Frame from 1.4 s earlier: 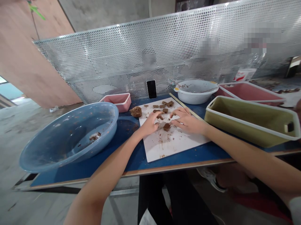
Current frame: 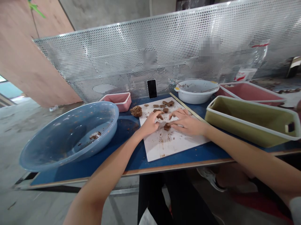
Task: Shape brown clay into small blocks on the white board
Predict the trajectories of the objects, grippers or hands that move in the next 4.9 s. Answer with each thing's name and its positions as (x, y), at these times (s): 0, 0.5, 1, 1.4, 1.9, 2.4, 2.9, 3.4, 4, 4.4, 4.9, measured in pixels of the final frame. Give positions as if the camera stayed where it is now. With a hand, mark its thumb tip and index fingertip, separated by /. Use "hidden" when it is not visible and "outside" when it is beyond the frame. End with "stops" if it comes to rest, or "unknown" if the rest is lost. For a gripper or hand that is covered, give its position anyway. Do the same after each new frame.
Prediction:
right hand: (172, 127)/(168, 129) (170, 130)/(165, 129) (170, 127)/(168, 129) (171, 129)/(167, 130) (171, 127)/(168, 128) (170, 129)/(165, 128) (167, 126)/(164, 130) (163, 129)/(170, 125) (167, 129)/(169, 126) (166, 132)/(166, 125) (168, 131)/(165, 128)

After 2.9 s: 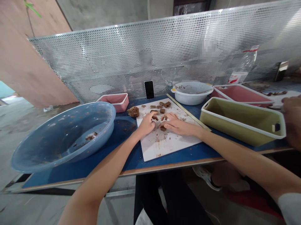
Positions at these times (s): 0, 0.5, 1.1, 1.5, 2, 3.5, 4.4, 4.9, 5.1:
small oblong brown clay piece: (155, 118) (154, 118) (155, 117) (155, 118) (155, 118) (158, 124) stops
left hand: (151, 123)/(159, 114) (152, 122)/(159, 114) (152, 122)/(158, 114) (152, 122)/(159, 114) (153, 122)/(159, 115) (153, 124)/(161, 127) (154, 126)/(162, 128) stops
right hand: (163, 126)/(160, 130) (159, 129)/(166, 125) (163, 129)/(165, 126) (163, 132)/(162, 125) (164, 132)/(161, 128) (164, 128)/(168, 127) stops

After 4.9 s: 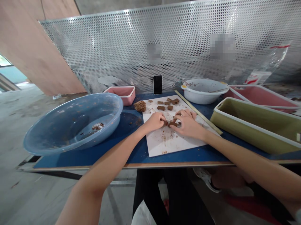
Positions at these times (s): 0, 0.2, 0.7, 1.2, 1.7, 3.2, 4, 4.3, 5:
brown clay chunk: (173, 124) (173, 124) (173, 124) (173, 124) (174, 124) (175, 117) stops
left hand: (160, 122)/(168, 126) (160, 122)/(168, 126) (160, 123)/(169, 126) (159, 121)/(168, 123) (159, 120)/(168, 122) (174, 119)/(173, 114) (173, 115)/(173, 114) stops
right hand: (170, 125)/(173, 125) (170, 126)/(173, 124) (171, 126)/(174, 125) (171, 126)/(174, 124) (171, 126)/(175, 126) (175, 115)/(175, 119) stops

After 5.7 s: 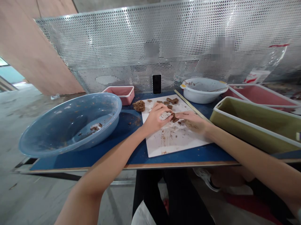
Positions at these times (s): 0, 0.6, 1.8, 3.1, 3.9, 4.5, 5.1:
left hand: (173, 115)/(172, 113) (174, 117)/(173, 114) (173, 116)/(171, 114) (167, 111)/(166, 110) stops
right hand: (173, 115)/(173, 120) (173, 116)/(173, 121) (173, 116)/(173, 120) (170, 121)/(171, 126) (172, 121)/(174, 127) (175, 116)/(179, 122) (175, 111)/(180, 120)

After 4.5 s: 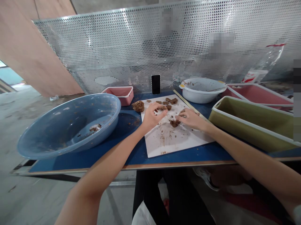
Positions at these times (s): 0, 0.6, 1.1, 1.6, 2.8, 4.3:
small brown clay block: hidden (179, 119) (176, 121) (173, 115) (176, 116) (176, 116)
left hand: (167, 110)/(165, 110) (167, 111)/(166, 111) (168, 111)/(167, 111) (176, 115)/(173, 119) (165, 108)/(168, 113) (164, 109)/(168, 113)
right hand: (174, 116)/(178, 121) (174, 111)/(180, 120) (174, 114)/(176, 123) (174, 117)/(171, 116) (173, 119)/(172, 118) (172, 119)/(172, 119)

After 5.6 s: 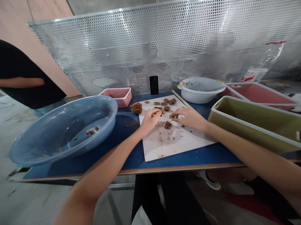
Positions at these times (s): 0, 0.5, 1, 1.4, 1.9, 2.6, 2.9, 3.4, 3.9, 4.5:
left hand: (161, 112)/(164, 115) (163, 113)/(166, 117) (163, 113)/(166, 117) (162, 113)/(165, 116) (162, 112)/(164, 116) (162, 113)/(164, 116) (162, 113)/(165, 117) (162, 114)/(165, 117) (163, 119)/(165, 120) (162, 119)/(164, 121)
right hand: (172, 119)/(169, 118) (172, 117)/(170, 118) (172, 117)/(175, 121) (172, 118)/(172, 119) (172, 119)/(172, 117) (172, 119)/(172, 118) (172, 121)/(169, 121) (172, 122)/(170, 121) (172, 121)/(171, 121) (173, 123)/(170, 123)

